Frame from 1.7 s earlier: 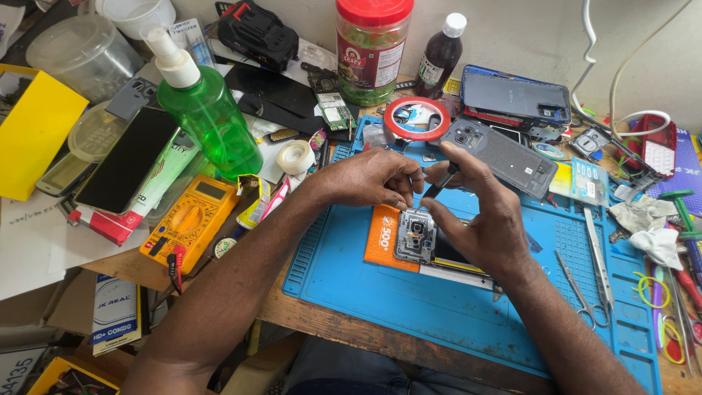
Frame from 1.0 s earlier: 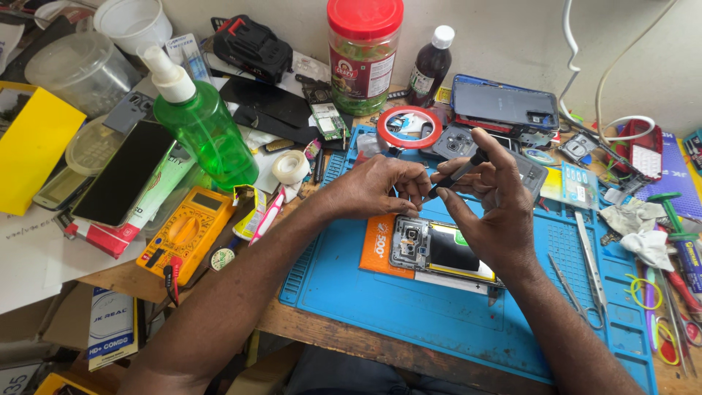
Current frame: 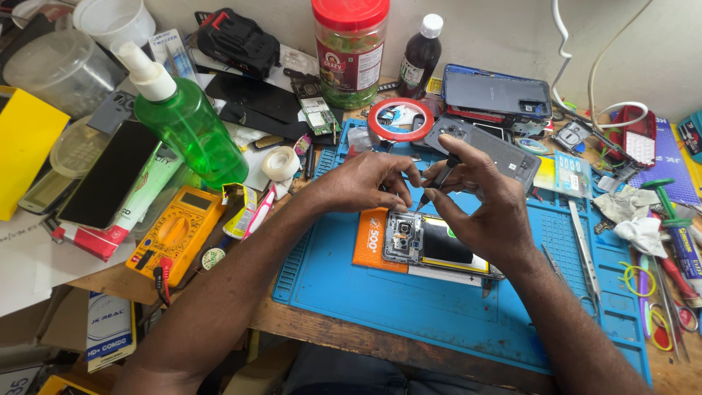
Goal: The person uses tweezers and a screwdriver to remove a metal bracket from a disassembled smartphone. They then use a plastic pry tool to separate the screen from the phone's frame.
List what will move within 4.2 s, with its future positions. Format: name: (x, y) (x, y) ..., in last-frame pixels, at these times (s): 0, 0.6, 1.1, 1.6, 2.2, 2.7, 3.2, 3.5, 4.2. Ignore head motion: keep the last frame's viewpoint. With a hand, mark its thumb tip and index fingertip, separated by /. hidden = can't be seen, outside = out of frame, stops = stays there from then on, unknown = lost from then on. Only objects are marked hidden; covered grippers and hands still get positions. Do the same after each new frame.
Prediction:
black precision screwdriver: (438, 183) (432, 187) (431, 187) (436, 187) (430, 197) (429, 198) (426, 202) (422, 211) (437, 188)
left hand: (404, 209)/(415, 186) (402, 210)/(415, 189) (401, 212)/(415, 189) (401, 213)/(414, 191) (398, 213)/(413, 191) (398, 212)/(414, 192) (399, 209)/(413, 190) (398, 210)/(413, 190) (394, 189)/(401, 174)
right hand: (432, 195)/(446, 138) (425, 200)/(438, 145) (423, 202)/(433, 147) (425, 199)/(445, 146) (420, 209)/(430, 158) (417, 215)/(425, 165) (415, 212)/(428, 162) (413, 222)/(417, 173) (428, 196)/(443, 150)

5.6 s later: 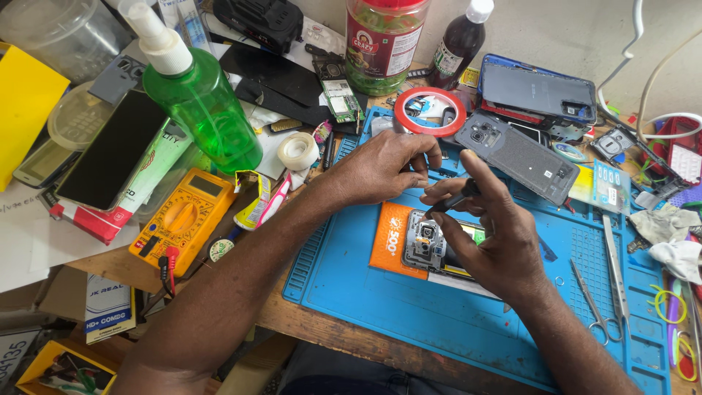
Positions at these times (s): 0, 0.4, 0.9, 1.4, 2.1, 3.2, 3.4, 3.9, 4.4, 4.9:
disassembled smartphone: (453, 249) (453, 249) (454, 250) (453, 250) (455, 251) (481, 250) (472, 246) (481, 259) (530, 239) (578, 259)
black precision screwdriver: (453, 200) (472, 191) (455, 198) (446, 199) (443, 188) (582, 256) (591, 263) stops
left hand: (425, 180)/(433, 163) (407, 220)/(419, 200) (404, 234)/(417, 207) (422, 226)/(455, 186) (421, 229)/(451, 177) (414, 267)/(424, 212) (420, 263)/(423, 213) (451, 157)/(425, 168) (432, 181)/(424, 175) (461, 194)/(461, 192)
right hand: (440, 222)/(465, 153) (453, 208)/(503, 136) (440, 217)/(470, 151) (437, 220)/(455, 155) (432, 212)/(456, 150) (557, 273)/(577, 224) (503, 288)/(503, 248) (528, 260)/(511, 259) (590, 250)/(569, 250) (630, 297)/(611, 280)

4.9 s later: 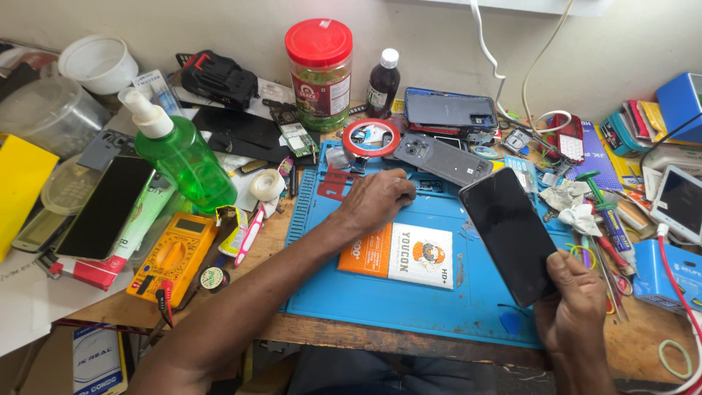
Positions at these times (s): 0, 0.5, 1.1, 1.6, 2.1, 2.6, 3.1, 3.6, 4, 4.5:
disassembled smartphone: (510, 236) (509, 248) (506, 247) (413, 216) (410, 214) (434, 207) (429, 229) (415, 214) (435, 216) (436, 215)
blue plastic pry pick: (511, 321) (511, 321) (511, 321) (511, 321) (511, 321) (511, 321) (511, 321) (507, 338) (516, 221) (487, 200)
left hand: (409, 200)/(409, 198) (387, 169)/(389, 168) (391, 177)/(392, 178) (353, 172)/(422, 168) (355, 166)/(424, 162) (363, 169)/(435, 168) (414, 200)/(456, 230) (423, 207)/(413, 175) (437, 214)/(434, 204) (437, 215)/(435, 204)
right hand: (554, 258)/(540, 248) (553, 273)/(542, 262) (547, 269)/(542, 257) (407, 292)/(422, 250) (454, 266)/(453, 244) (496, 233)/(505, 210) (542, 211)/(542, 198) (501, 335)/(511, 319) (518, 240)/(527, 203) (489, 210)/(489, 195)

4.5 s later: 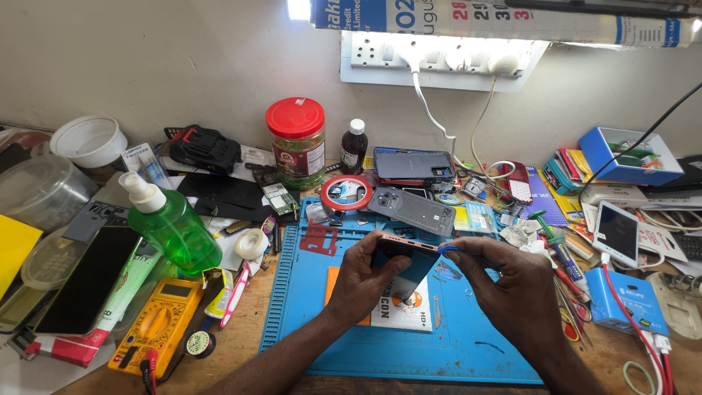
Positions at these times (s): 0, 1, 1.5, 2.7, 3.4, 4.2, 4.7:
disassembled smartphone: (407, 263) (407, 263) (409, 261) (413, 257) (415, 269) (393, 291) (386, 290)
blue plastic pry pick: (448, 249) (444, 246) (438, 243) (419, 234) (435, 258) (465, 290) (452, 284)
left hand: (408, 264)/(405, 253) (410, 262)/(406, 254) (412, 261)/(410, 253) (422, 251)/(420, 242) (415, 281)/(409, 259) (420, 298)/(425, 290) (413, 296)/(420, 287)
right hand: (452, 257)/(450, 243) (452, 251)/(452, 237) (447, 254)/(446, 236) (433, 240)/(430, 226) (440, 269)/(442, 254) (456, 293)/(460, 293) (453, 291)/(454, 283)

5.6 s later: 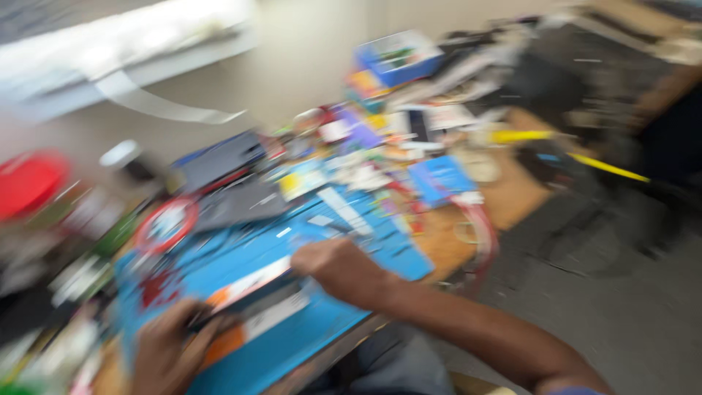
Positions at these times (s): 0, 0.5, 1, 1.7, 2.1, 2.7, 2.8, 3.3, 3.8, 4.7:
disassembled smartphone: (250, 301) (215, 328) (211, 335) (221, 320) (200, 337) (206, 315) (209, 313) (232, 310) (223, 303) (232, 300)
blue plastic pry pick: (255, 295) (243, 307) (213, 334) (162, 362) (162, 356) (215, 312) (217, 308) (247, 285) (261, 271) (267, 271)
left hand: (216, 324)/(208, 317) (211, 346)/(203, 334) (213, 350)/(205, 338) (210, 340)/(201, 340) (209, 338)/(197, 331) (223, 321)/(203, 314) (226, 319)/(208, 311) (242, 307)/(225, 301) (245, 291)/(234, 278) (258, 291)/(247, 280)
right hand: (309, 269)/(304, 269) (253, 304)/(242, 299) (225, 330)/(214, 328) (178, 355)/(162, 354) (172, 351)/(159, 350) (208, 313)/(209, 307) (210, 311)/(214, 304) (241, 288)/(247, 282) (252, 277)/(257, 273) (263, 277)/(266, 267)

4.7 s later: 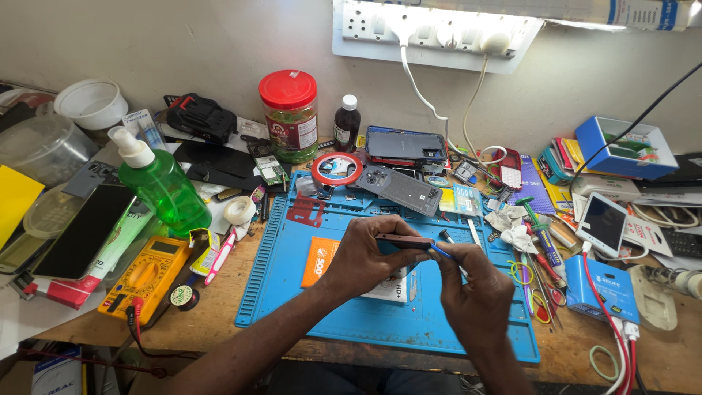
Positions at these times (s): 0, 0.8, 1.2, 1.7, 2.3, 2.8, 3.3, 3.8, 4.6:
disassembled smartphone: (401, 250) (395, 247) (400, 247) (380, 262) (386, 271) (382, 259) (384, 264) (378, 273) (377, 261)
blue plastic pry pick: (441, 251) (395, 242) (429, 242) (428, 263) (431, 258) (433, 259) (434, 257) (434, 256) (433, 250)
left hand: (425, 260)/(421, 245) (419, 256)/(409, 242) (400, 248)/(402, 228) (393, 261)/(396, 245) (402, 270)/(408, 255) (393, 256)/(395, 241) (398, 257)/(398, 245) stops
right hand: (434, 253)/(443, 248) (410, 250)/(406, 241) (429, 247)/(437, 240) (419, 261)/(424, 265) (421, 256)/(424, 260) (431, 263)/(424, 262) (429, 259)/(428, 260) (429, 256)/(429, 257) (425, 249)/(428, 252)

